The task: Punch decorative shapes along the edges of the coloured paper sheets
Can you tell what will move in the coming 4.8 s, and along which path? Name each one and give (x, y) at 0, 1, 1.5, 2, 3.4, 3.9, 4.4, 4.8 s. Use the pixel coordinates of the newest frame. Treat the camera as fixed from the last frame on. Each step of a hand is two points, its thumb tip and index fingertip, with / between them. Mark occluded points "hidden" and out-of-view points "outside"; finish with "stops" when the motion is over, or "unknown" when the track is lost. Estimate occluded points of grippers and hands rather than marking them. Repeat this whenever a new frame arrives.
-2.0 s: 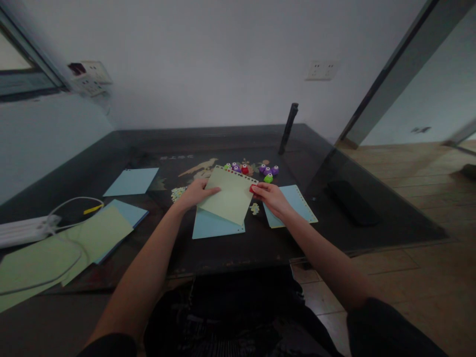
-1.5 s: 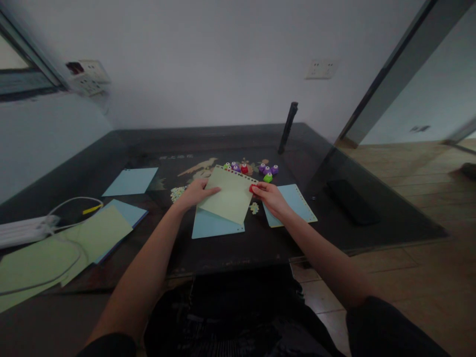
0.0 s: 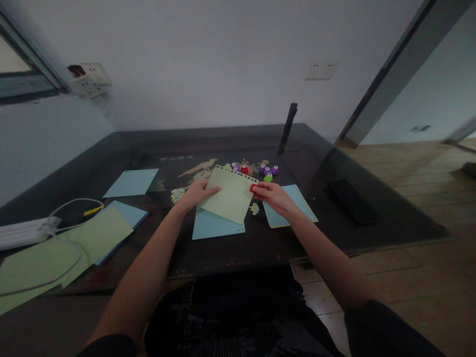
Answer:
right hand: (253, 188)/(253, 188) (254, 190)/(255, 184) (254, 193)/(254, 185) (255, 190)/(255, 183) (257, 186)/(259, 180) stops

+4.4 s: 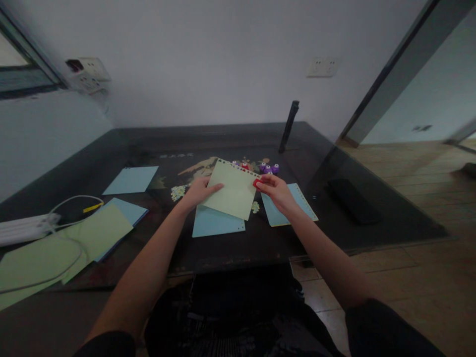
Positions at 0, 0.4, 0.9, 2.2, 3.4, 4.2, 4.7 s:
red craft punch: (257, 183) (258, 182) (259, 181) (283, 169) hidden (277, 172) (277, 172)
right hand: (257, 184)/(259, 178) (258, 182)/(259, 178) (259, 183)/(261, 177) (282, 166)/(283, 163) (269, 178)/(270, 182) (257, 181)/(261, 183) (257, 182)/(260, 182)

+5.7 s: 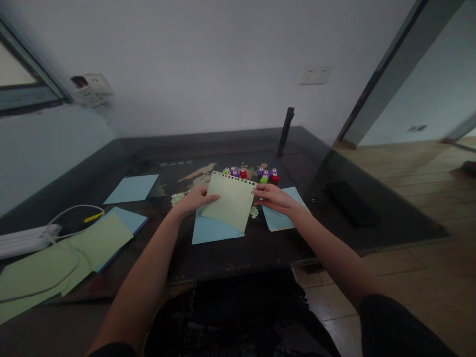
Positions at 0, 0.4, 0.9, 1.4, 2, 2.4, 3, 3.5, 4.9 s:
light green paper sheet with punched edge: (229, 200) (231, 207) (225, 208) (225, 209) (226, 209) (225, 209) (225, 207) (225, 207) (262, 171)
left hand: (219, 196)/(219, 197) (230, 195)/(231, 194) (241, 203)/(241, 205) (240, 203)/(241, 205) (238, 207)/(240, 208) (238, 207)/(239, 210) (238, 207)/(237, 211) (238, 205)/(238, 208) (250, 208)/(250, 208)
right hand: (252, 193)/(251, 194) (243, 196)/(246, 198) (241, 200)/(244, 201) (243, 201)/(243, 202) (244, 203)/(243, 204) (242, 203)/(244, 205) (242, 203)/(244, 204) (241, 201)/(244, 202) (283, 163)/(285, 167)

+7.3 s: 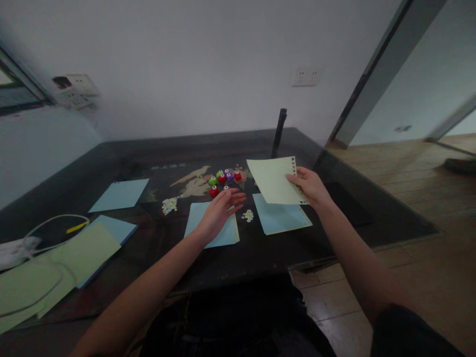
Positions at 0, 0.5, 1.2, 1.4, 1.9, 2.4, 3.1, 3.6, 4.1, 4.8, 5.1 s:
light green paper sheet with punched edge: (277, 180) (284, 207) (282, 210) stops
light blue paper sheet with punched edge: (212, 223) (212, 223) (212, 223) (212, 223) (212, 223) (212, 223) (207, 224) (207, 223) (205, 215) (210, 200) (212, 201)
left hand: (233, 192)/(238, 191) (259, 196)/(259, 188) (263, 202)/(260, 191) (263, 203)/(261, 191) (234, 197)/(239, 191) (202, 206)/(202, 201) (205, 214)/(205, 201) (200, 202)/(198, 200) (198, 193)/(195, 191) (202, 196)/(203, 194) (204, 196)/(204, 194)
right hand: (284, 177)/(286, 173) (288, 197)/(288, 193) (293, 202)/(294, 193) (292, 204)/(292, 195) (286, 193)/(284, 189) (226, 211)/(228, 198) (228, 214)/(229, 199) (229, 211)/(231, 199) (230, 200)/(234, 199) (232, 197)/(232, 196) (231, 202)/(232, 201)

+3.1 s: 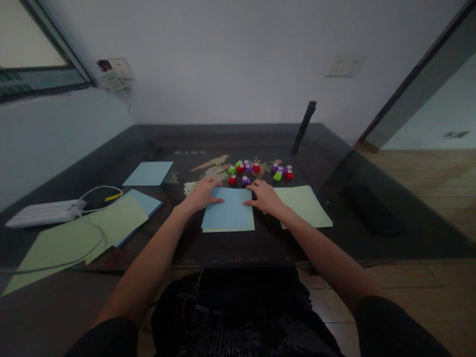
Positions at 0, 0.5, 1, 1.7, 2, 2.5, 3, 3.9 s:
light blue paper sheet with punched edge: (228, 208) (230, 206) (231, 198) (237, 185) (238, 186) (240, 186) (250, 171) (289, 160)
left hand: (223, 200)/(223, 189) (219, 188)/(217, 186) (219, 179)/(216, 177) (223, 182)/(222, 181) (224, 182)/(224, 181) (225, 183)/(225, 181) (219, 175)/(223, 182) (248, 183)/(247, 178)
right hand: (244, 203)/(246, 189) (246, 201)/(249, 189) (249, 190)/(253, 190) (252, 187)/(251, 186) (250, 191)/(251, 191) (250, 194)/(251, 194) (258, 182)/(259, 182) (285, 175)/(285, 175)

